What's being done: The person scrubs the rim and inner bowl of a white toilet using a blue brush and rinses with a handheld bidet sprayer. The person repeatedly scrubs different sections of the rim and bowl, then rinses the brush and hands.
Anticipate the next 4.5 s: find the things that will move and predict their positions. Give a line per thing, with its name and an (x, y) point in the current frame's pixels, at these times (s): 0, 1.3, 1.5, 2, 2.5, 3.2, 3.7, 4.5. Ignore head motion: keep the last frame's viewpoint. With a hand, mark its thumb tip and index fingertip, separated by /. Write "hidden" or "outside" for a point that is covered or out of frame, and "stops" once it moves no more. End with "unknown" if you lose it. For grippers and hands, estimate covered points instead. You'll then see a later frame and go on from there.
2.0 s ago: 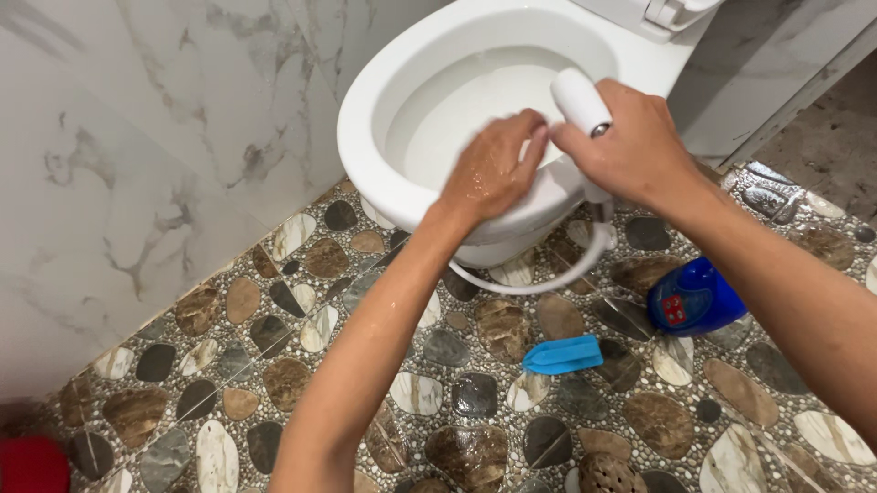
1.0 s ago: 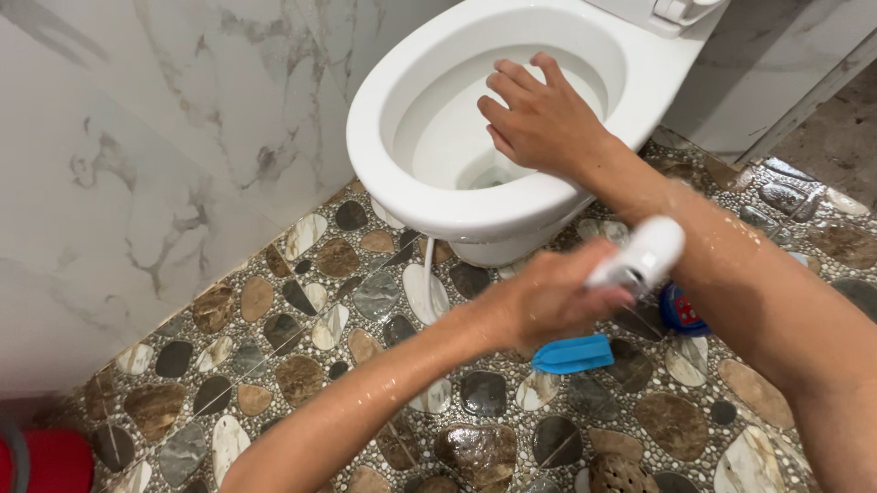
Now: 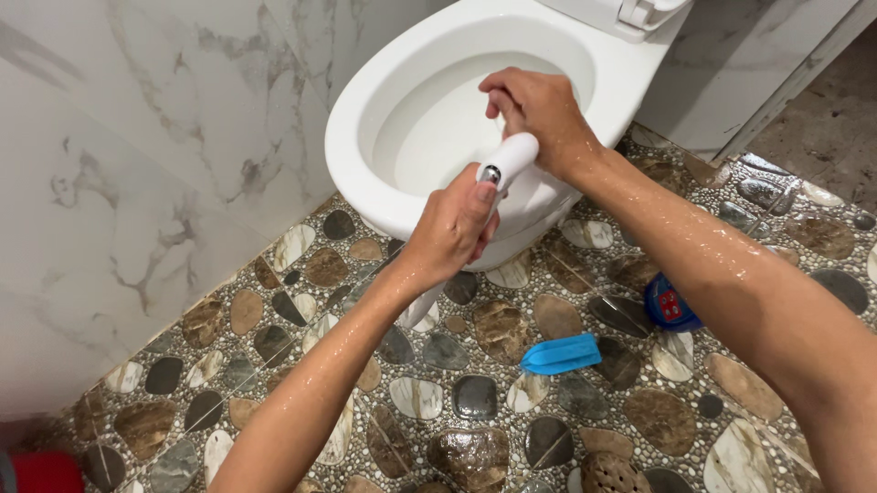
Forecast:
white handheld bidet sprayer: (496, 170) (443, 385) (428, 400) stops
blue scrub brush: (562, 355) (558, 348) (531, 293) (549, 138) (570, 90) (503, 148) (510, 150) (607, 91)
left hand: (484, 180)/(499, 200) (445, 409)/(441, 379) (464, 340)/(462, 335) (437, 187)/(438, 178) (430, 184)/(429, 179) (427, 187)/(424, 180) (429, 189)/(427, 182) (436, 191)/(435, 187)
right hand: (490, 98)/(487, 97) (570, 365)/(539, 326) (542, 328)/(525, 283) (545, 174)/(553, 105) (561, 123)/(573, 72) (525, 173)/(516, 128) (537, 174)/(531, 129) (603, 122)/(625, 85)

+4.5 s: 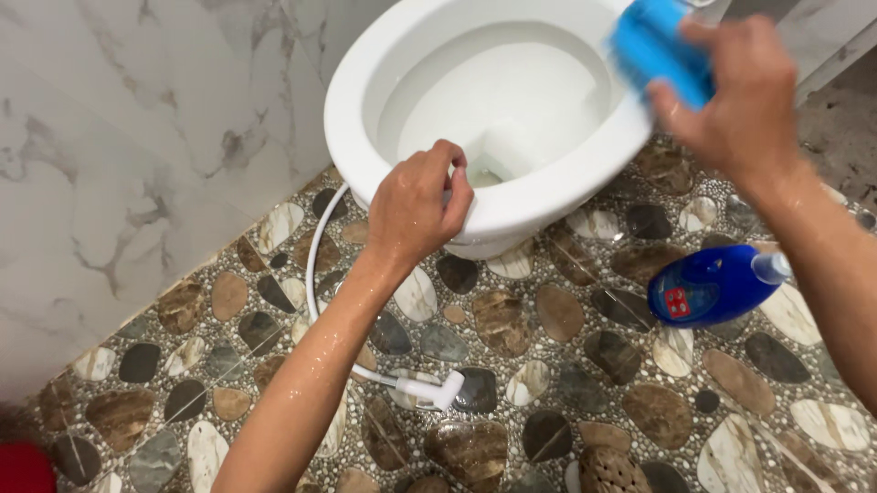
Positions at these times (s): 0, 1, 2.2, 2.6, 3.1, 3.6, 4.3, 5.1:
blue scrub brush: (662, 52) (681, 35) (631, 62) (647, 51) (531, 188) (422, 150) (338, 112) (423, 169)
left hand: (457, 168)/(455, 164) (452, 166)/(450, 162) (449, 165)/(446, 159) (454, 164)/(449, 159) (495, 188)/(492, 128) (430, 186)/(422, 112) (355, 117)/(331, 53) (402, 171)/(375, 176)
right hand: (647, 88)/(677, 45) (670, 75)/(704, 32) (625, 94)/(654, 46) (635, 96)/(664, 55) (541, 228)/(530, 164) (560, 148)/(546, 133) (557, 163)/(544, 148) (559, 160)/(546, 146)

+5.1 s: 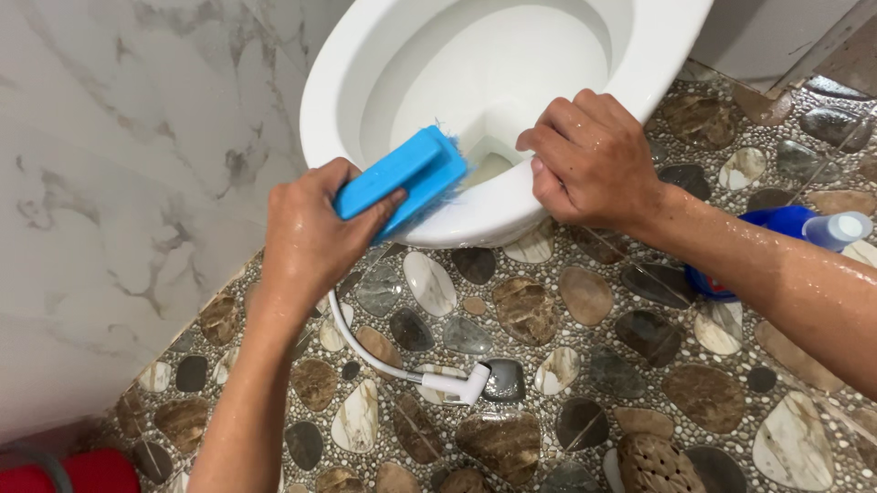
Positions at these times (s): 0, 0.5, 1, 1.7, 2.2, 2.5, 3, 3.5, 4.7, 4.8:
blue scrub brush: (401, 185) (426, 197) (385, 172) (400, 182) (428, 198) (303, 147) (312, 141) (495, 220) (521, 139) (564, 83)
left hand: (378, 190)/(353, 197) (402, 203)/(384, 206) (369, 175)/(351, 191) (380, 192)/(361, 204) (405, 206)/(381, 218) (308, 138)/(289, 163) (319, 131)/(300, 156) (485, 225)/(456, 218) (424, 181)/(414, 189) (425, 183)/(417, 192)
right hand: (547, 162)/(533, 147) (547, 163)/(536, 149) (549, 166)/(547, 158) (539, 170)/(539, 164) (539, 167)/(540, 161) (536, 169)/(535, 163) (538, 167)/(538, 161) (509, 266)/(480, 185) (550, 163)/(542, 90) (576, 113)/(579, 40)

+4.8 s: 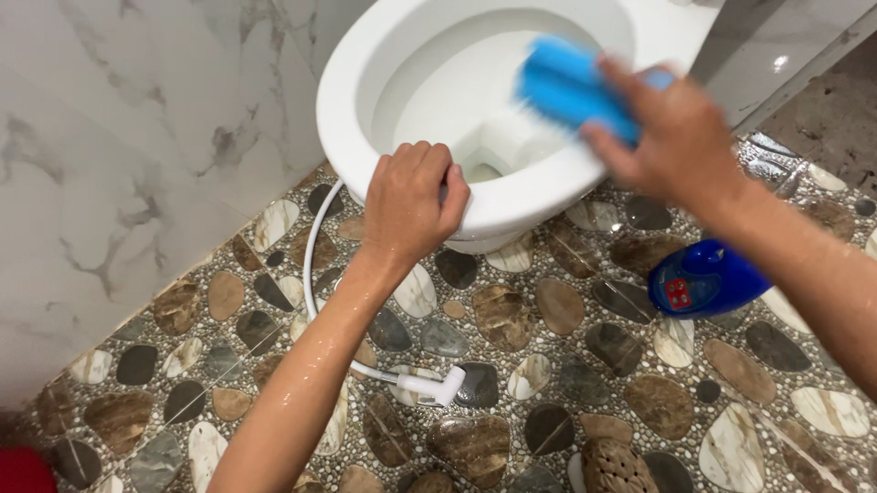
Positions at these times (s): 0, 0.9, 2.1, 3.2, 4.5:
blue scrub brush: (586, 95) (560, 151) (561, 150) (378, 6) outside
left hand: (454, 169)/(443, 178) (450, 166)/(438, 173) (461, 169)/(450, 176) (468, 173)/(452, 171) (452, 157)/(445, 149)
right hand: (593, 123)/(605, 57) (587, 170)/(591, 103) (570, 190)/(574, 120) (387, 52)/outside outside

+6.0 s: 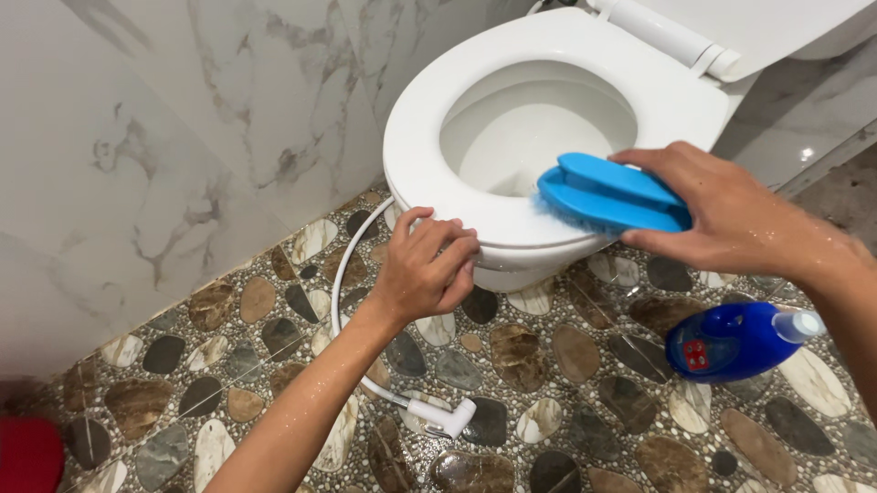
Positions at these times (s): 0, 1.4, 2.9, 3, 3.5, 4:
blue scrub brush: (612, 196) (574, 174) (563, 188) (589, 175) (597, 192) (576, 183)
left hand: (465, 260)/(471, 248) (468, 243)/(469, 233) (488, 220)/(477, 223) (493, 222)/(478, 225) (492, 219)/(479, 221) (473, 228)/(474, 221)
right hand: (623, 242)/(624, 160) (587, 203)/(595, 142) (573, 222)/(583, 168) (597, 208)/(606, 153) (612, 222)/(627, 173) (596, 219)/(614, 168)

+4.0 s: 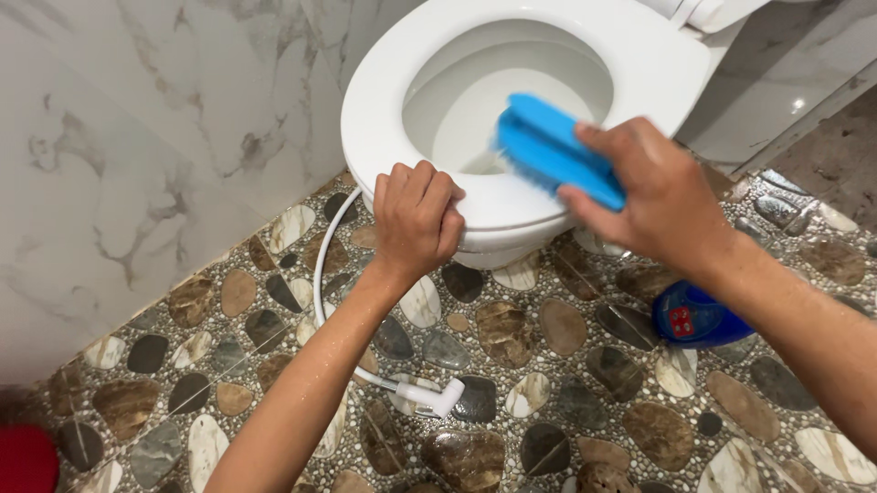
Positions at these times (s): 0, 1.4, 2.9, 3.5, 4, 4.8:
white handheld bidet sprayer: (433, 398) (433, 398) (433, 398) (439, 397) (350, 320) (190, 351)
blue scrub brush: (559, 152) (659, 73) (347, 296) (377, 273) (369, 271) (369, 271)
left hand: (450, 207)/(451, 199) (450, 209)/(451, 202) (342, 362)/(341, 333) (425, 393)/(428, 382) (358, 335)/(354, 321) (133, 276)/(188, 252)
right hand: (581, 190)/(599, 133) (647, 108)/(679, 55) (380, 309)/(367, 282) (391, 289)/(388, 260) (333, 289)/(337, 293) (210, 338)/(201, 309)

